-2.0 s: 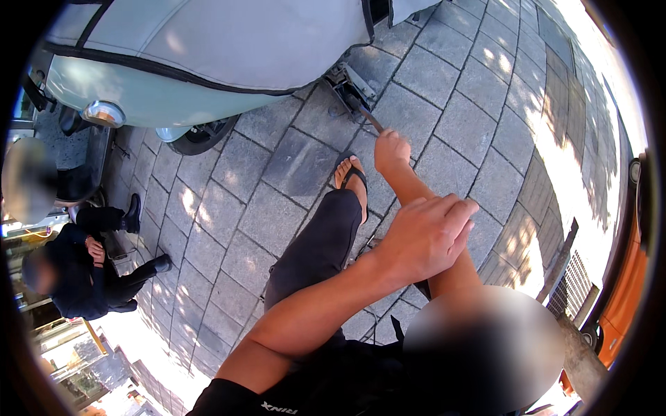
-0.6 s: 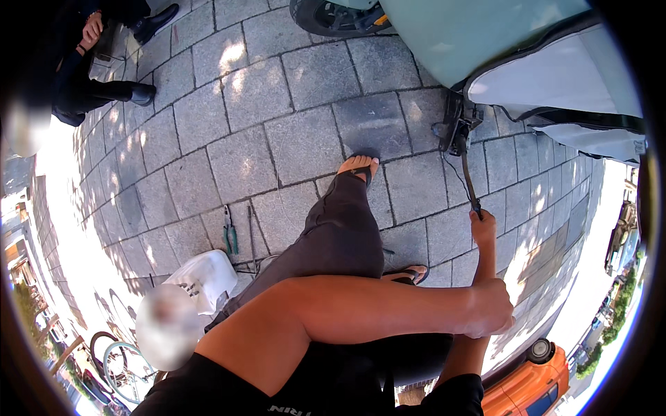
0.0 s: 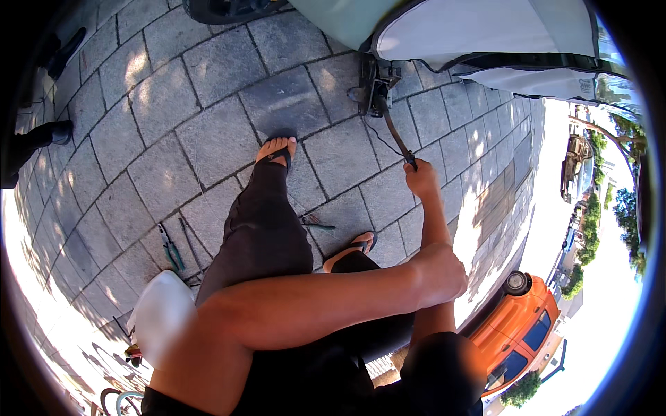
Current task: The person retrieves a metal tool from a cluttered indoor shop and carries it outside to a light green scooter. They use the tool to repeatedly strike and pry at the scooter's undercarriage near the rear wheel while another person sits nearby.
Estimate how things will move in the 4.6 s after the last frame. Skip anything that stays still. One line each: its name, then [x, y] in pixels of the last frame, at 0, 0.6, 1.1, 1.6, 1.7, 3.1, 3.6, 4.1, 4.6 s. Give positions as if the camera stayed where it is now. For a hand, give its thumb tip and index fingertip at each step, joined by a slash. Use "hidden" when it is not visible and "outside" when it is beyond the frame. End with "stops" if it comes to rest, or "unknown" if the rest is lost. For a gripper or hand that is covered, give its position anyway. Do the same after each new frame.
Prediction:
metal jack handle with black grip: [400, 138] [381, 149] [385, 144] [398, 141] [404, 152] [397, 152] [397, 133] stops
left hand: [437, 287]/[443, 282] [444, 274]/[437, 276] [441, 264]/[439, 265] [433, 266]/[432, 270] [429, 270]/[427, 273] [415, 277]/[414, 277] [405, 298]/[411, 287] [429, 246]/[431, 227] [430, 241]/[432, 225]
right hand: [406, 165]/[410, 167] [380, 178]/[388, 172] [390, 180]/[393, 175] [420, 168]/[415, 167] [408, 177]/[401, 178] [410, 187]/[405, 187] [404, 154]/[408, 154] [378, 83]/[381, 88] [376, 88]/[377, 94]

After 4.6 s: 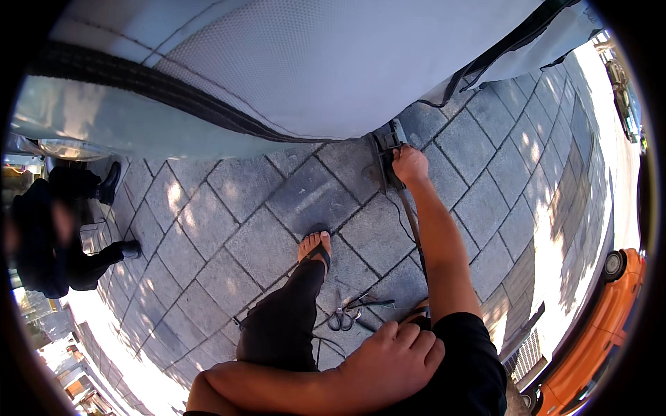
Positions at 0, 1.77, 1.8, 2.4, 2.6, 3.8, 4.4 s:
metal jack handle with black grip: [413, 224] [424, 226] [426, 228] [413, 227] [412, 224] [433, 211] [429, 203]
left hand: [425, 356]/[428, 339] [386, 145]/[392, 134] [387, 146]/[394, 135] [378, 338]/[393, 316] [415, 365]/[427, 347] [441, 345]/[441, 339] [435, 356]/[440, 344]
right hand: [393, 150]/[399, 153] [414, 253]/[417, 263] [415, 254]/[417, 264] [414, 248]/[415, 254] [420, 243]/[423, 249] [440, 250]/[445, 248] [443, 244]/[450, 236]

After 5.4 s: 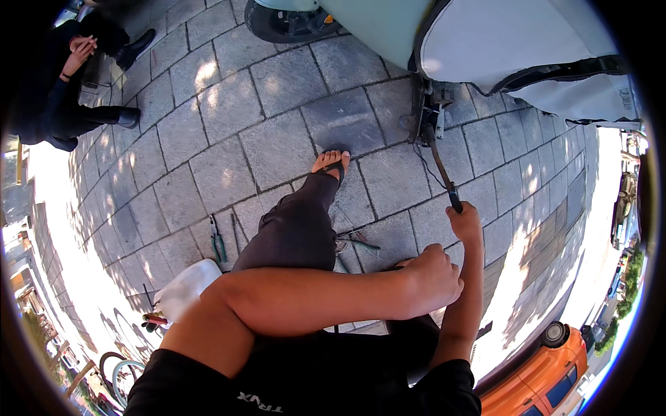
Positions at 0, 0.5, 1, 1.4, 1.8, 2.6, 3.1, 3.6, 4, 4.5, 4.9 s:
metal jack handle with black grip: [444, 175] [424, 182] [431, 188] [433, 171] stops
left hand: [431, 290]/[438, 280] [432, 290]/[441, 279] [420, 350]/[431, 337] outside outside [174, 163]/[166, 163] unknown
right hand: [445, 209]/[451, 212] [421, 216]/[428, 217] [383, 273]/[382, 257] outside outside [305, 183]/[310, 180] [307, 133]/[316, 116] [293, 135]/[319, 103] stops

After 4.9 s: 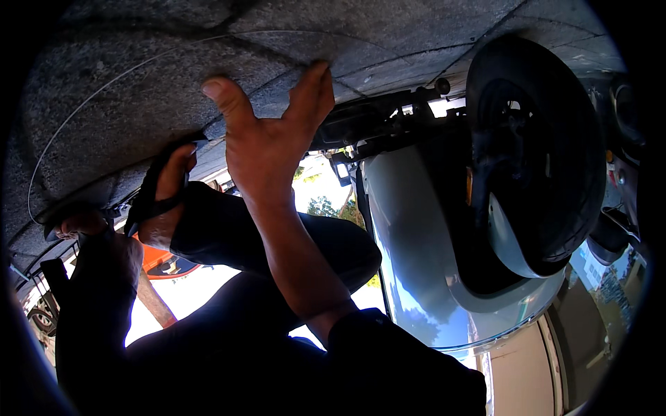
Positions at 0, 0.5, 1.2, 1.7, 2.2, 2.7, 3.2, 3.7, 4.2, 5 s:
left hand: [122, 157]/[144, 149] [133, 160]/[150, 154] [129, 145]/[144, 142] [138, 152]/[150, 147] [168, 146]/[181, 147] [180, 135]/[190, 137] [179, 131]/[184, 134] [179, 120]/[186, 122] [183, 128]/[191, 133] [181, 136]/[183, 145]
right hand: [209, 96]/[322, 67] [206, 99]/[324, 70] [205, 103]/[324, 64] [206, 92]/[317, 64] [380, 98]/[398, 96] [385, 142]/[397, 134] [381, 144]/[389, 140] [373, 146]/[386, 144] [390, 151]/[405, 150] [379, 133]/[390, 133]

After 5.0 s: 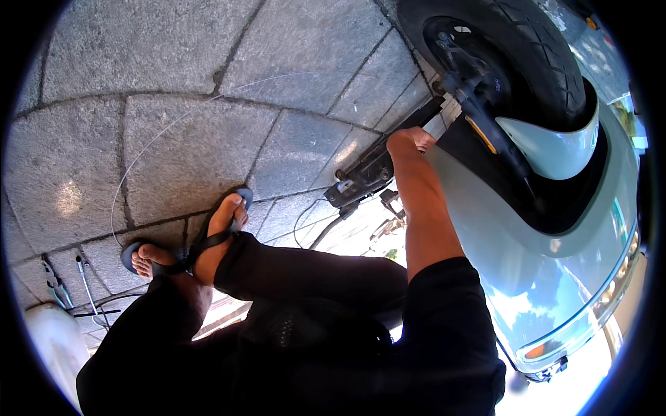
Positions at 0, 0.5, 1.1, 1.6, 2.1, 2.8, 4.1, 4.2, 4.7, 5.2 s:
metal jack handle with black grip: [324, 232] [324, 232] [324, 232] [328, 265] [337, 263] [329, 253] [332, 258] [335, 261] [338, 262] [338, 280]
right hand: [410, 159]/[420, 155] [292, 207]/[295, 198] [280, 281]/[285, 273] [287, 242]/[289, 237] [311, 250]/[300, 250] [301, 237]/[289, 238] [307, 234]/[299, 231] [310, 235]/[302, 232] [310, 235]/[305, 232] [308, 246]/[297, 251]

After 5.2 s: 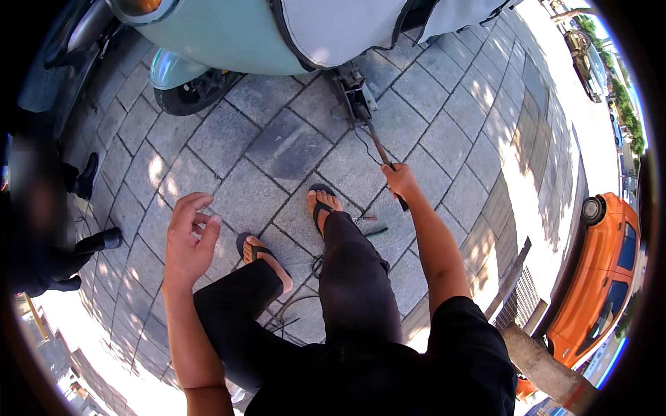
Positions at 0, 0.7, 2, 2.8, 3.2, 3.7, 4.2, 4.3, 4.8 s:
metal jack handle with black grip: [384, 158] [378, 159] [380, 182] [367, 174] [365, 174] [366, 169] [365, 169] [367, 168] [370, 173]
black floor jack: [353, 96] [353, 96] [353, 96] [353, 96] [353, 96] [353, 96] [353, 96] [353, 96] [351, 115]
left hand: [216, 221]/[210, 201] [217, 230]/[213, 208] [219, 227]/[216, 207] [207, 223]/[202, 205] [208, 224]/[205, 208] [212, 224]/[208, 208] [230, 215]/[227, 196] [255, 189]/[251, 166] [347, 100]/[350, 93]
right hand: [383, 166]/[388, 179] [379, 173]/[385, 169] [376, 187]/[383, 197] [363, 177]/[371, 185] [358, 175]/[363, 183] [366, 189]/[374, 173] [362, 186]/[371, 176] [365, 185]/[374, 175] [365, 191]/[374, 183]

